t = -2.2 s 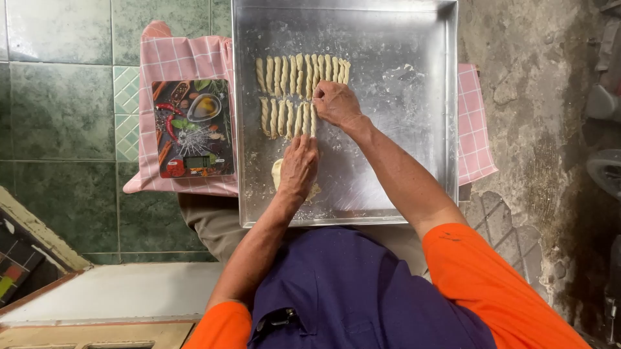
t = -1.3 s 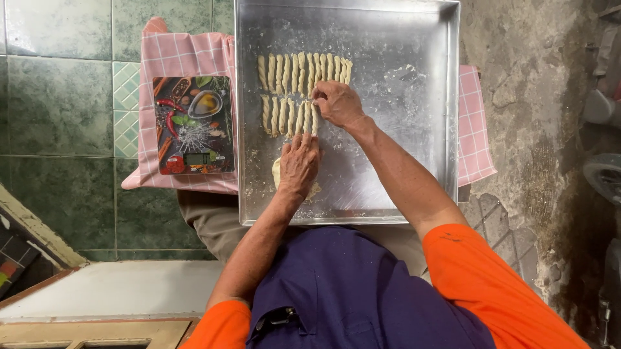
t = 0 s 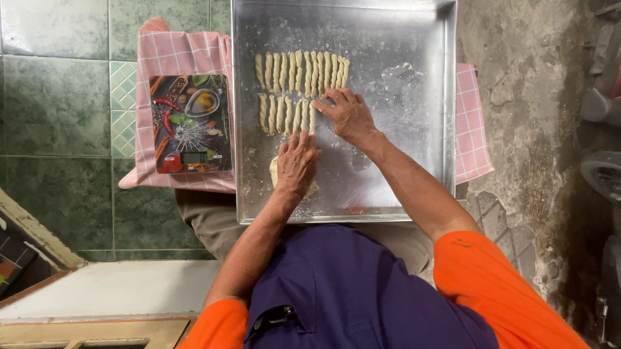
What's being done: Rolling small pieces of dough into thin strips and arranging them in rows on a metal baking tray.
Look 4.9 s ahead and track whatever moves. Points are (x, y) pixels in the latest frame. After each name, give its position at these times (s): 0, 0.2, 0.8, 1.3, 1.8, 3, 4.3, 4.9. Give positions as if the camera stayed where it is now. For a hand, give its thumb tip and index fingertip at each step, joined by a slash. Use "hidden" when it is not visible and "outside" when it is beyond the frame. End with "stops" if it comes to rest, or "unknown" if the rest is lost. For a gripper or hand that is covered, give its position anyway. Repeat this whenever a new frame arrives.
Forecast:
large dough lump: (281, 174) (281, 174) (281, 174) (281, 174) (281, 174) (296, 169) (297, 175) (293, 185)
small dough piece: hidden hidden hidden hidden hidden hidden (334, 173) (319, 171)
left hand: (320, 153)/(311, 141) (320, 154)/(311, 139) (317, 154)/(311, 144) (321, 161)/(312, 146) (317, 163)/(314, 155) (302, 196)/(304, 171) (329, 190)/(326, 162) (321, 174)/(321, 165)
right hand: (338, 107)/(316, 103) (333, 107)/(318, 100) (327, 136)/(318, 134) (328, 139)/(317, 135) (332, 143)/(317, 140) (308, 179)/(309, 176) (337, 171)/(337, 162) (330, 165)/(329, 166)

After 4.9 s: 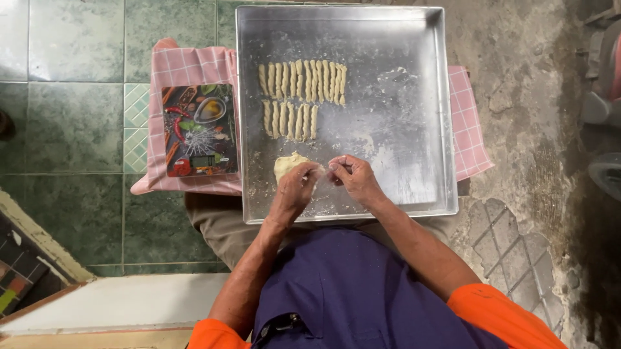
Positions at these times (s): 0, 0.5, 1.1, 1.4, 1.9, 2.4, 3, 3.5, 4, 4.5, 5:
small dough piece: (319, 172) (208, 136) (203, 134) (203, 134) (203, 134) (225, 133) (316, 174) (224, 140) (198, 128) stops
left hand: (321, 174)/(320, 165) (207, 134)/(203, 132) (159, 160)/(159, 149) (160, 155)/(162, 145) (175, 142)/(172, 134) (227, 130)/(219, 118) (328, 179)/(322, 162) (227, 137)/(222, 134) (164, 134)/(167, 121) (147, 151)/(153, 135) (148, 147)/(157, 131)
right hand: (329, 165)/(328, 167) (348, 157)/(345, 163) (359, 153)/(357, 156) (360, 152)/(357, 155) (361, 152)/(359, 155) (351, 156)/(349, 159) (325, 173)/(328, 167) (335, 166)/(339, 167) (345, 156)/(344, 158) stops

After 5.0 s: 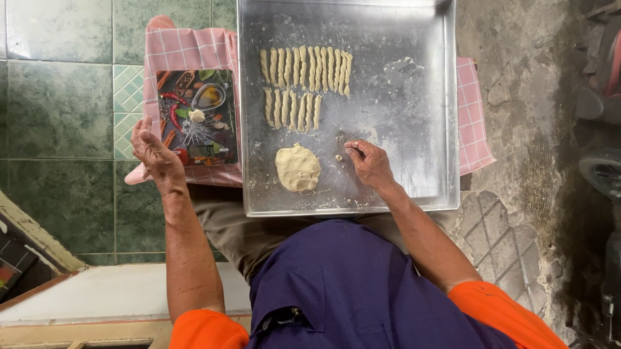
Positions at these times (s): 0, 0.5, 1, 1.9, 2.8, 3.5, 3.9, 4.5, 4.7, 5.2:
small dough piece: (196, 115) (196, 115) (286, 153) (210, 118) (198, 115) (198, 115) (200, 115) (326, 179) (324, 183) (207, 120)
left hand: (142, 135)/(151, 116) (189, 116)/(180, 107) (296, 160)/(292, 143) (209, 120)/(207, 116) (148, 125)/(146, 107) (182, 114)/(177, 105) (206, 117)/(197, 109) (324, 186)/(326, 178) (329, 188)/(331, 180) (207, 118)/(204, 117)
right hand: (350, 147)/(347, 148) (350, 147)/(348, 149) (324, 161)/(321, 155) (330, 164)/(332, 167) (355, 152)/(354, 152) (355, 152)/(354, 152) (356, 151)/(354, 151) (324, 176)/(323, 173) (327, 181)/(326, 176) (335, 168)/(335, 169)

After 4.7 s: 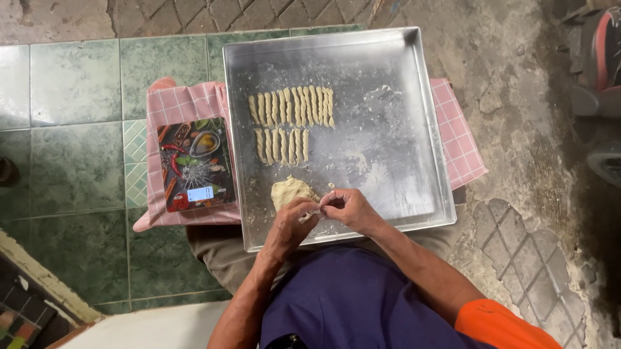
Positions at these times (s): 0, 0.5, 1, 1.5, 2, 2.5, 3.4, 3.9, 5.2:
small dough piece: (316, 211) (204, 165) (195, 160) (195, 160) (195, 160) (195, 159) (201, 158) (315, 203) (324, 211)
left hand: (322, 216)/(323, 208) (204, 163)/(201, 162) (154, 171)/(151, 156) (156, 174)/(155, 160) (160, 165)/(160, 151) (192, 161)/(189, 157) (198, 164)/(194, 164) (315, 211)/(312, 205) (320, 207)/(318, 226)
right hand: (319, 210)/(319, 204) (327, 196)/(328, 197) (346, 184)/(345, 184) (347, 182)/(346, 182) (347, 181)/(346, 181) (348, 181)/(346, 181) (346, 181)/(345, 181) (318, 206)/(315, 198) (323, 220)/(325, 199)

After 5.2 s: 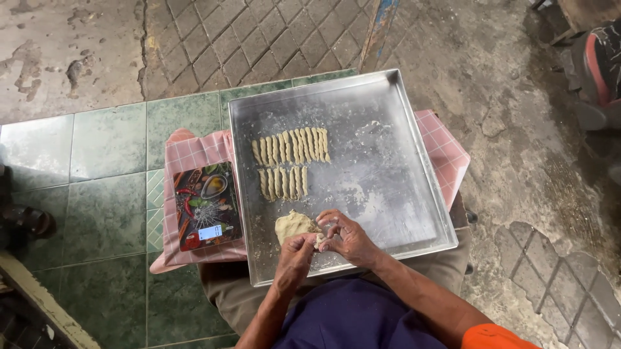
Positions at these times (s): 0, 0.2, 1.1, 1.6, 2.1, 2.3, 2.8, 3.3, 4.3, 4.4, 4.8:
small dough piece: (319, 238) (319, 241) (323, 240) (318, 227) (325, 222) (326, 218) (324, 217) (325, 219) (324, 218) (322, 219) (327, 220)
left hand: (316, 235)/(315, 254) (314, 246)/(323, 250) (320, 237)/(315, 244) (314, 225)/(318, 239) (321, 223)/(325, 230) (324, 220)/(328, 220) (321, 218)/(326, 220) (320, 217)/(329, 223) (320, 218)/(325, 226) (318, 216)/(323, 228) (322, 221)/(332, 237)
right hand: (319, 248)/(320, 227) (320, 247)/(320, 231) (322, 239)/(321, 225) (320, 225)/(317, 226) (328, 218)/(330, 210) (330, 211)/(323, 211) (328, 214)/(327, 211) (327, 222)/(327, 224) (327, 216)/(325, 225) (324, 222)/(327, 214) (326, 216)/(331, 215)

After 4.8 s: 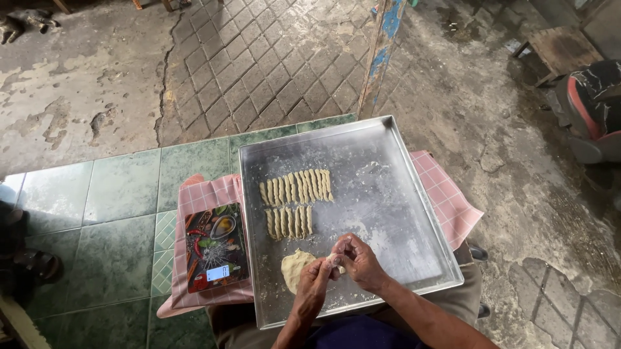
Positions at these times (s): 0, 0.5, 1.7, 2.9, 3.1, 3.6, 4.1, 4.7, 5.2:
left hand: (328, 260)/(338, 277) (326, 258)/(331, 259) (327, 262)/(336, 275) (327, 264)/(335, 271) (324, 262)/(332, 273) (325, 259)/(333, 259) (324, 258)/(333, 269) (325, 261)/(329, 265) (324, 260)/(324, 258)
right hand: (331, 255)/(336, 254) (332, 255)/(326, 258) (333, 263)/(327, 256) (328, 257)/(338, 256) (329, 255)/(324, 253) (332, 253)/(333, 251) (330, 263)/(332, 262) (325, 268)/(327, 262) (328, 254)/(324, 254)

